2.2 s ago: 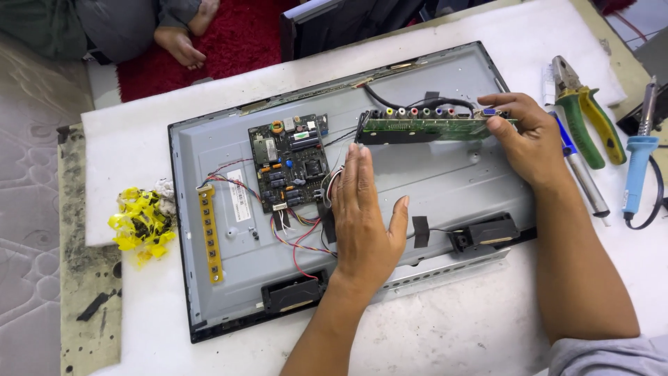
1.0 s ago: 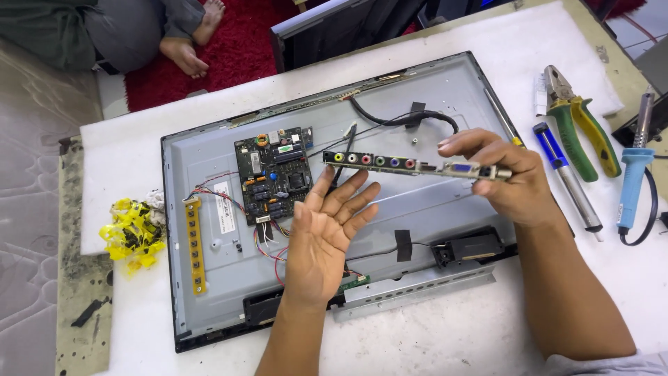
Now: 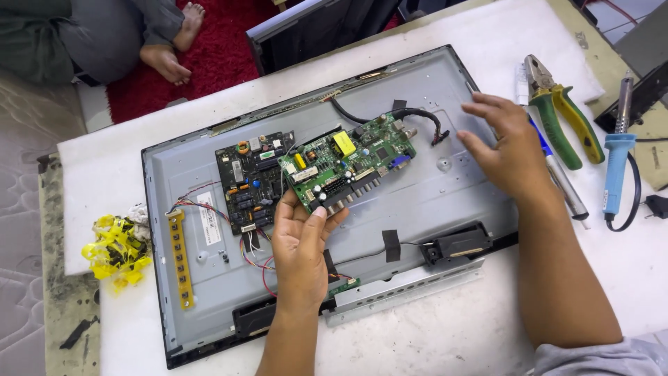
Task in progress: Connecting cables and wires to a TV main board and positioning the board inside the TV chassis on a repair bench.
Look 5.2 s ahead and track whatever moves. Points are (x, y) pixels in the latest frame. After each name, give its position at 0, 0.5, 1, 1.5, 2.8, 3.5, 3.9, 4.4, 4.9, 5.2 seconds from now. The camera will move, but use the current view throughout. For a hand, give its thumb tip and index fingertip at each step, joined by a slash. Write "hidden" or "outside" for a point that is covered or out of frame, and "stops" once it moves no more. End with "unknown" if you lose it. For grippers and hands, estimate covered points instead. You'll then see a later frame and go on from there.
small white blade case: (521, 84) (521, 84) (521, 84) (521, 76) (332, 205) (285, 204) (352, 210) (519, 64) (483, 78) (483, 78)
thin metal cutter blade: hidden hidden hidden hidden hidden (371, 191) (389, 185) (497, 68) (361, 182) (349, 211)
left hand: (318, 210)/(306, 186) (327, 208)/(308, 181) (328, 210)/(296, 178) (331, 210)/(291, 176) (335, 218)/(326, 189) (280, 213)/(274, 198) (349, 222)/(339, 203) (354, 220)/(350, 206) (346, 216)/(326, 190) (340, 211)/(340, 205)
right hand: (460, 135)/(463, 106) (589, 99)/(594, 90) (512, 89)/(533, 90) (516, 92)/(534, 102) (372, 208)/(359, 214) (387, 207)/(376, 205) (389, 212)/(388, 217) (508, 74)/(519, 83) (372, 202)/(364, 188) (357, 216)/(347, 215)

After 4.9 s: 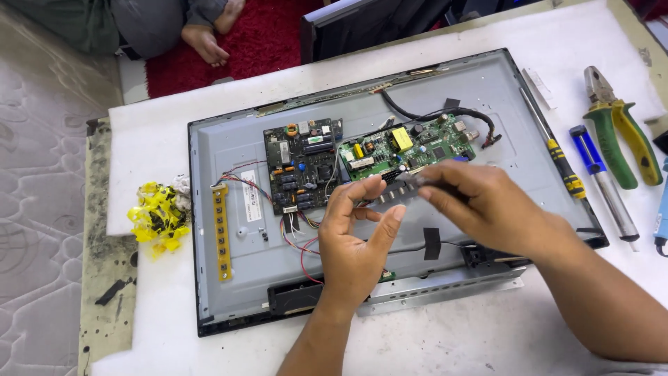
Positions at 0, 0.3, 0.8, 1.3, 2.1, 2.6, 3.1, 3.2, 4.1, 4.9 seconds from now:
green TV main board: (407, 150) (407, 150) (407, 150) (405, 156) (396, 166) (399, 169) (403, 171) (405, 171) (401, 168) (403, 153)
thin metal cutter blade: (413, 178) (400, 204) (443, 126) (443, 121) (474, 156) (453, 137) (495, 112) (491, 115) (458, 136) (476, 118)
left hand: (398, 209)/(380, 181) (393, 203)/(392, 197) (338, 197)/(347, 179) (377, 202)/(348, 182) (370, 213)/(343, 186) (369, 207)/(342, 184) (378, 209)/(368, 186) (381, 208)/(370, 185) (382, 205)/(361, 177) (381, 208)/(352, 175)
right hand: (423, 198)/(415, 184) (408, 211)/(397, 208) (455, 142)/(446, 128) (453, 130)/(442, 132) (452, 162)/(444, 148) (456, 145)/(452, 144) (487, 120)/(491, 112) (486, 120)/(487, 109) (443, 144)/(441, 139) (462, 121)/(462, 118)

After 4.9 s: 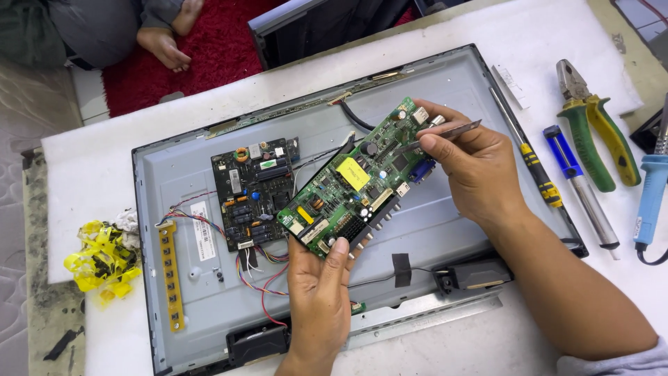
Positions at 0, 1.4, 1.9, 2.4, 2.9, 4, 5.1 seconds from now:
green TV main board: (361, 180) (366, 190) (365, 191) (368, 195) (362, 194) stops
left hand: (341, 242)/(310, 204) (357, 243)/(340, 212) (359, 245)/(352, 219) (369, 250)/(354, 216) (366, 244)/(349, 208) (364, 242)/(351, 208) (367, 245)/(351, 214)
right hand: (423, 140)/(423, 137) (416, 143)/(416, 142) (425, 147)/(425, 149) (426, 147)/(428, 150) (425, 140)/(430, 146) (415, 149)/(414, 152) (425, 146)/(425, 148)

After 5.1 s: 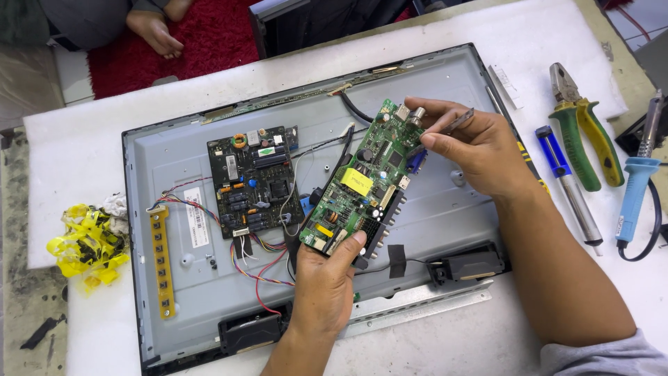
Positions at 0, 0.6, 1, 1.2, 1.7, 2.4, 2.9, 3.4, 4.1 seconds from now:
right hand: (425, 138)/(425, 139) (426, 133)/(431, 137) (427, 132)/(430, 135) (427, 135)/(431, 140) (428, 130)/(430, 132) (426, 136)/(429, 139) (430, 130)/(432, 132) (428, 135)/(431, 139) (412, 140)/(414, 143)

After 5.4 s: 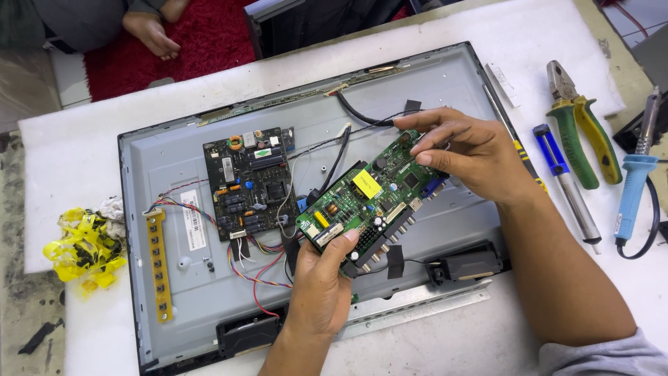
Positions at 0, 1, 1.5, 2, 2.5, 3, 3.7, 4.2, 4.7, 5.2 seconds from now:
left hand: (354, 232)/(350, 206) (359, 237)/(360, 217) (358, 237)/(363, 223) (356, 237)/(353, 215) (357, 238)/(355, 215) (355, 235)/(355, 210) (353, 235)/(350, 212) (352, 235)/(350, 214) (357, 236)/(355, 213) (357, 235)/(356, 211)
right hand: (420, 159)/(418, 154) (427, 161)/(427, 153) (427, 161)/(423, 151) (428, 168)/(422, 158) (427, 166)/(422, 154) (426, 165)/(420, 153) (429, 169)/(422, 158) (428, 170)/(422, 158) (424, 167)/(418, 153) (424, 156)/(419, 146)

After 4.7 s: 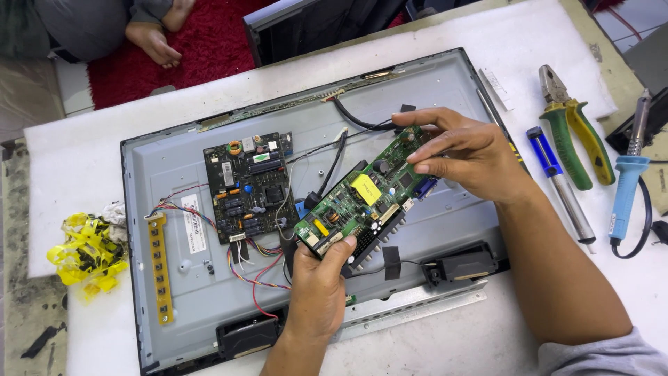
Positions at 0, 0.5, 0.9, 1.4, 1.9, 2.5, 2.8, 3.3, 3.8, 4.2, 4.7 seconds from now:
thin metal cutter blade: (429, 159) (433, 147) (431, 141) (429, 140) (433, 139) (431, 137) (423, 145) (421, 144) (444, 140) (421, 180) (418, 196)
right hand: (418, 170)/(411, 156) (417, 159)/(412, 149) (414, 151)/(410, 144) (410, 148)/(407, 143) (414, 147)/(411, 143) (413, 144)/(410, 141) (408, 156)/(404, 150) (400, 152)/(401, 148) (415, 152)/(419, 144) (405, 192)/(400, 184) (397, 203)/(394, 192)

